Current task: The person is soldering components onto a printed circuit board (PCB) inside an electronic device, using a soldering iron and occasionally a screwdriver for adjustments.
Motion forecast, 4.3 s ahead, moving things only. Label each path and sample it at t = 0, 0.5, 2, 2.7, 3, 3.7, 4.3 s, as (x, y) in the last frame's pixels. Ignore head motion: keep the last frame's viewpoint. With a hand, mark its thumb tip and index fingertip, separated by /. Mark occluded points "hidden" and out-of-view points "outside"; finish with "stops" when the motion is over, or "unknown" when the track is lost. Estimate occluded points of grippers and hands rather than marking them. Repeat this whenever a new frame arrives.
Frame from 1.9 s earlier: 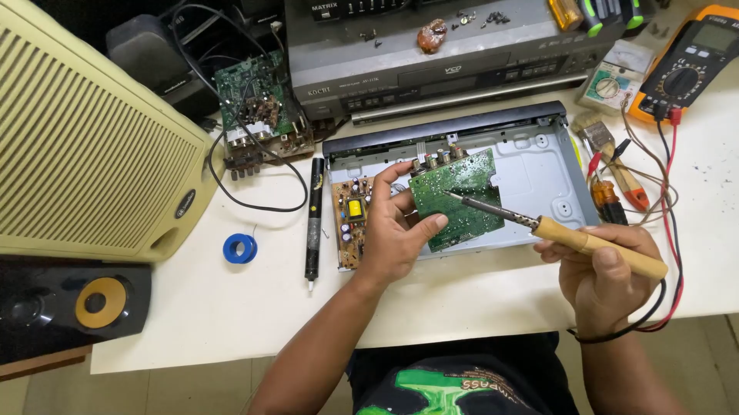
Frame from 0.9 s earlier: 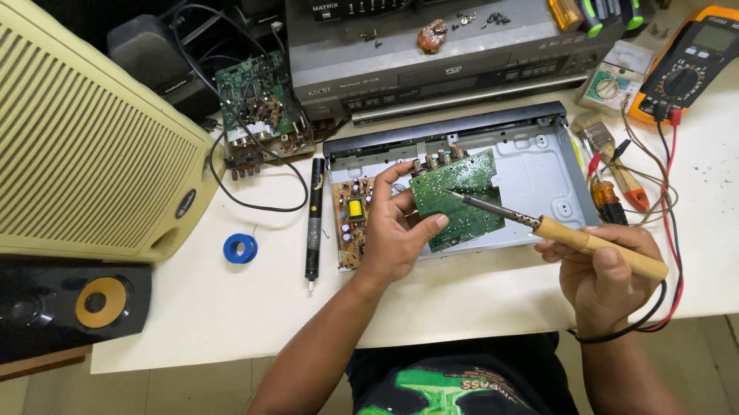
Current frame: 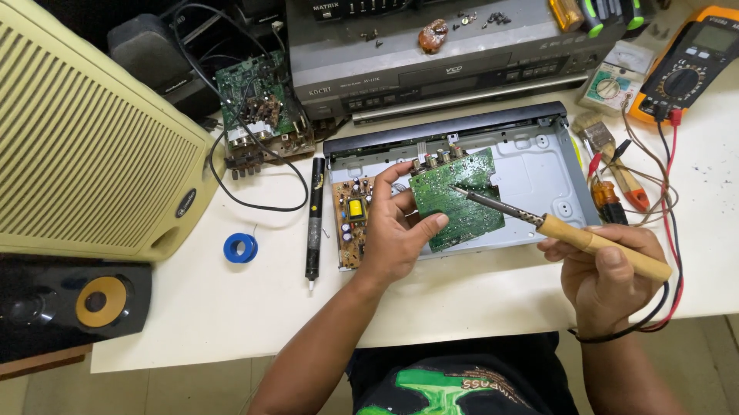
wooden-handled soldering iron: (558, 231) (560, 229) (561, 230) (577, 229) stops
right hand: (608, 247)/(596, 230) (612, 245)/(600, 229) (611, 246)/(600, 232) (627, 244)/(617, 229) stops

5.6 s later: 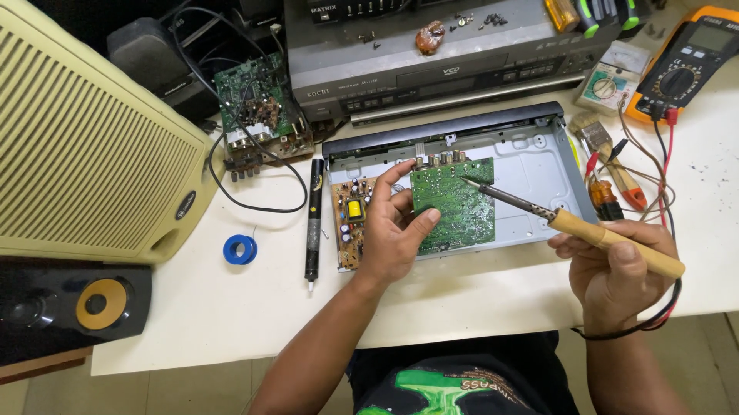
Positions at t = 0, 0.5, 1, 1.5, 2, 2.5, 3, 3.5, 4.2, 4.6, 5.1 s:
green circuit board with metal jacks: (454, 204) (450, 198) (441, 189) (432, 185) (435, 186) stops
wooden-handled soldering iron: (569, 226) (645, 225) (719, 224) (562, 249) (548, 238) (546, 237) (540, 237) (537, 239) stops
left hand: (437, 212)/(414, 167) (434, 210)/(407, 161) (417, 199)/(394, 166) (405, 190)/(382, 152) (408, 193)/(381, 149) (410, 194)/(383, 149) stops

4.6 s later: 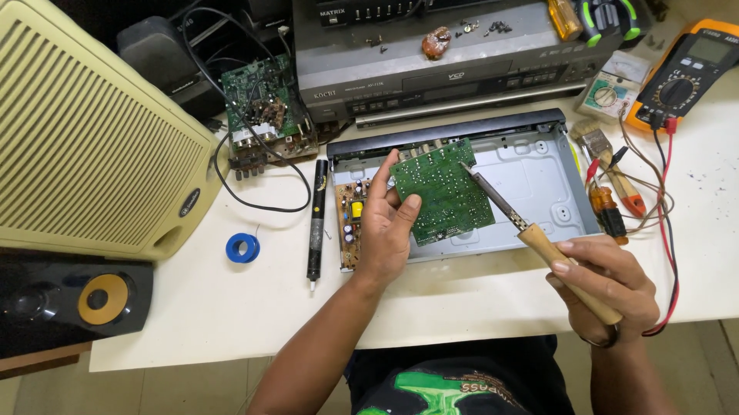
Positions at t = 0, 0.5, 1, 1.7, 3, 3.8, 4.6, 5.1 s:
wooden-handled soldering iron: (539, 243) (537, 245) (535, 246) (529, 249) (557, 246) (568, 238) (573, 215) (573, 212)
right hand: (553, 278)/(559, 266) (548, 272)/(554, 267) (546, 273)/(553, 269) (539, 273)/(535, 274) (572, 283)/(596, 263) (587, 273)/(605, 245) (612, 234)/(607, 217) (616, 227)/(603, 218)

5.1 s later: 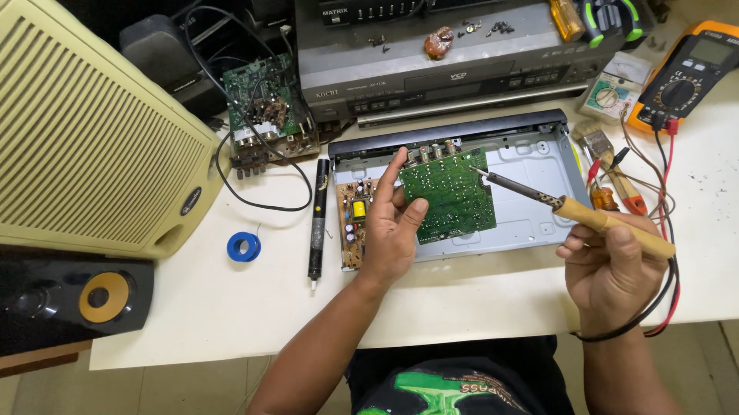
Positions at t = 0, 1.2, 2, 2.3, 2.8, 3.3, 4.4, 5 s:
wooden-handled soldering iron: (575, 212) (576, 212) (575, 222) (567, 227) (563, 227) (568, 229) (570, 234) (560, 237)
right hand: (618, 228)/(605, 219) (623, 226)/(606, 220) (605, 253)/(609, 223) (594, 262)/(606, 236) (587, 263)/(600, 234) (590, 265)/(605, 236) (597, 274)/(610, 242) (587, 275)/(596, 239)

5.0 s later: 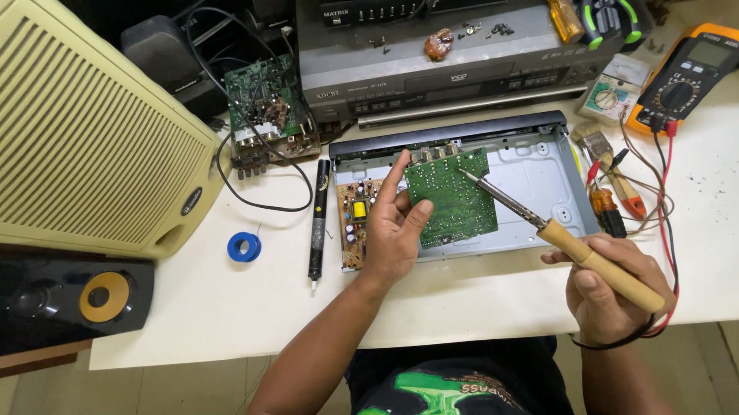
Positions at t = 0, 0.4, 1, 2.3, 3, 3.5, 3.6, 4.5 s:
wooden-handled soldering iron: (559, 237) (556, 238) (543, 244) (505, 253) stops
right hand: (586, 276)/(595, 240) (583, 276)/(592, 241) (570, 284)/(575, 246) (517, 291)/(530, 270) (520, 291)/(535, 272) stops

